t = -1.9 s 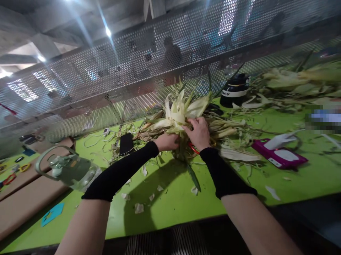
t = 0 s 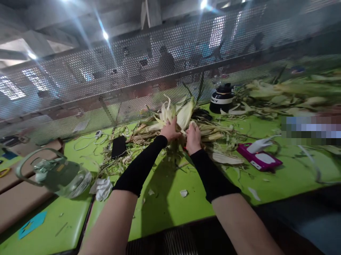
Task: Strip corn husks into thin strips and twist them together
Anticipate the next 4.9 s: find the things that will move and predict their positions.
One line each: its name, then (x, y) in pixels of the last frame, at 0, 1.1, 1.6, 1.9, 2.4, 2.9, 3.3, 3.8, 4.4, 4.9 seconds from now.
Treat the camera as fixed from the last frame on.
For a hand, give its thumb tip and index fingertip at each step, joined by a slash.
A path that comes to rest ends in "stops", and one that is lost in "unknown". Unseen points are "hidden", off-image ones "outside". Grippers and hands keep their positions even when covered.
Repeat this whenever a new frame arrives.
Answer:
single whitish corn husk piece: (184, 132) (175, 128) (141, 145) (132, 148) (132, 149) (130, 155) (128, 154) (129, 158) (132, 159) (130, 161)
left hand: (181, 132)/(174, 117) (169, 126)/(172, 126) (140, 152)/(141, 157) (136, 156)/(134, 159) (132, 154)/(132, 160) (134, 159)/(134, 161) (132, 158)/(133, 157) (133, 159)/(134, 159) (130, 155)/(131, 157) (132, 158)/(132, 160)
right hand: (193, 118)/(192, 127) (176, 119)/(176, 124) (137, 137)/(141, 142) (126, 153)/(134, 152) (127, 158)/(136, 154) (128, 155)/(135, 155) (127, 157)/(134, 158) (125, 160)/(134, 161) (128, 156)/(136, 157) (127, 161)/(134, 163)

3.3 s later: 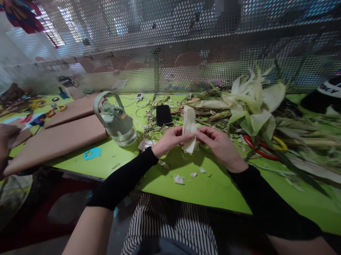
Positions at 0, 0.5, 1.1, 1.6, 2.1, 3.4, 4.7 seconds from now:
single whitish corn husk piece: (189, 129) (190, 133) (191, 135) (187, 136) (187, 135) (307, 155) (197, 140)
left hand: (196, 134)/(192, 134) (193, 136)/(192, 136) (187, 130)/(188, 133) (190, 135)/(188, 137) (190, 138)/(188, 139) (166, 116)/(166, 117) (193, 135)/(189, 139)
right hand: (193, 132)/(194, 136) (190, 135)/(195, 138) (193, 131)/(197, 134) (188, 136)/(190, 140) (189, 138)/(191, 141) (279, 133)/(263, 140) (189, 136)/(192, 138)

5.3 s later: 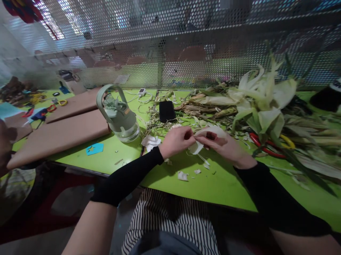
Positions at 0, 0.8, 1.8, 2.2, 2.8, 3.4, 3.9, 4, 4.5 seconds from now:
single whitish corn husk piece: (205, 135) (209, 130) (201, 134) (201, 134) (196, 135) (223, 149) (195, 140) (192, 134) (185, 127)
left hand: (193, 138)/(191, 139) (183, 125)/(187, 124) (198, 129)/(193, 133) (194, 136)/(192, 139) (189, 134)/(185, 135) (167, 120)/(167, 121) (195, 129)/(194, 131) (190, 124)/(189, 127) (178, 117)/(177, 118)
right hand: (194, 136)/(195, 140) (198, 130)/(202, 134) (192, 137)/(192, 140) (191, 136)/(192, 136) (189, 140)/(194, 141) (209, 132)/(215, 136) (188, 142)/(189, 144) (188, 142)/(188, 145) (189, 141)/(192, 146)

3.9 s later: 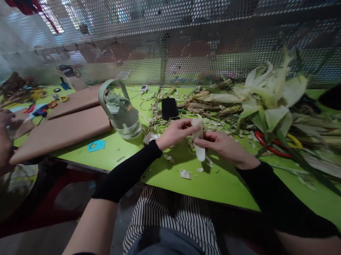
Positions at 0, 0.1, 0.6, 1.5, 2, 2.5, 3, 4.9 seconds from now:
single whitish corn husk piece: (199, 138) (196, 133) (188, 125) (198, 169) (213, 148) (211, 146) (200, 130) (186, 132)
red and yellow handled scissors: (275, 143) (275, 143) (275, 143) (275, 143) (267, 138) (266, 140) (260, 133) (231, 145)
left hand: (199, 127)/(198, 129) (194, 122)/(193, 125) (181, 114)/(180, 116) (226, 161)/(214, 159) (224, 148)/(214, 157) (220, 145)/(210, 154) (205, 130)/(203, 138) (194, 121)/(197, 127)
right hand: (192, 141)/(192, 142) (192, 140)/(191, 143) (193, 139)/(195, 145) (215, 166)/(235, 171) (253, 135)/(260, 145) (257, 136)/(260, 134) (245, 132)/(257, 132) (215, 142)/(226, 146)

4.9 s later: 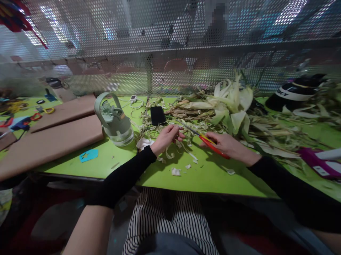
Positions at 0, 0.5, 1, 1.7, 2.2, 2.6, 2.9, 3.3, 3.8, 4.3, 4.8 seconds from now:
single whitish corn husk piece: (173, 135) (167, 132) (168, 132) (168, 131) (169, 131) (169, 129) stops
red and yellow handled scissors: (208, 142) (212, 145) (209, 150) (206, 150) (202, 150) (199, 149) (201, 149) (204, 150) (201, 151) (210, 148) (204, 135)
left hand: (179, 124)/(181, 130) (166, 115)/(172, 118) (168, 116)/(174, 119) (167, 114)/(174, 115) (168, 114)/(177, 115) (169, 114)/(177, 117) (172, 115)/(179, 119) (171, 115)/(178, 119) (167, 115)/(175, 116) stops
right hand: (196, 140)/(205, 143) (204, 150)/(212, 144) (206, 157)/(208, 150) (200, 160)/(206, 155) unknown

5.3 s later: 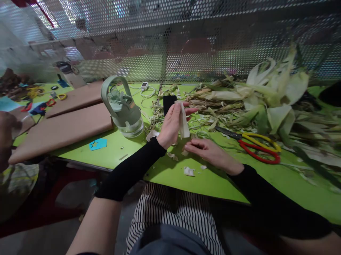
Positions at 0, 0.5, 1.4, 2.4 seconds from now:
single whitish corn husk piece: (184, 120) (187, 122) (172, 113) (194, 139)
left hand: (178, 102)/(187, 106) (184, 107)/(191, 110) (167, 97)/(175, 99) (202, 123)/(203, 129)
right hand: (182, 146)/(187, 153) (182, 141)/(186, 144) (187, 146)/(194, 148) (199, 120)/(199, 120)

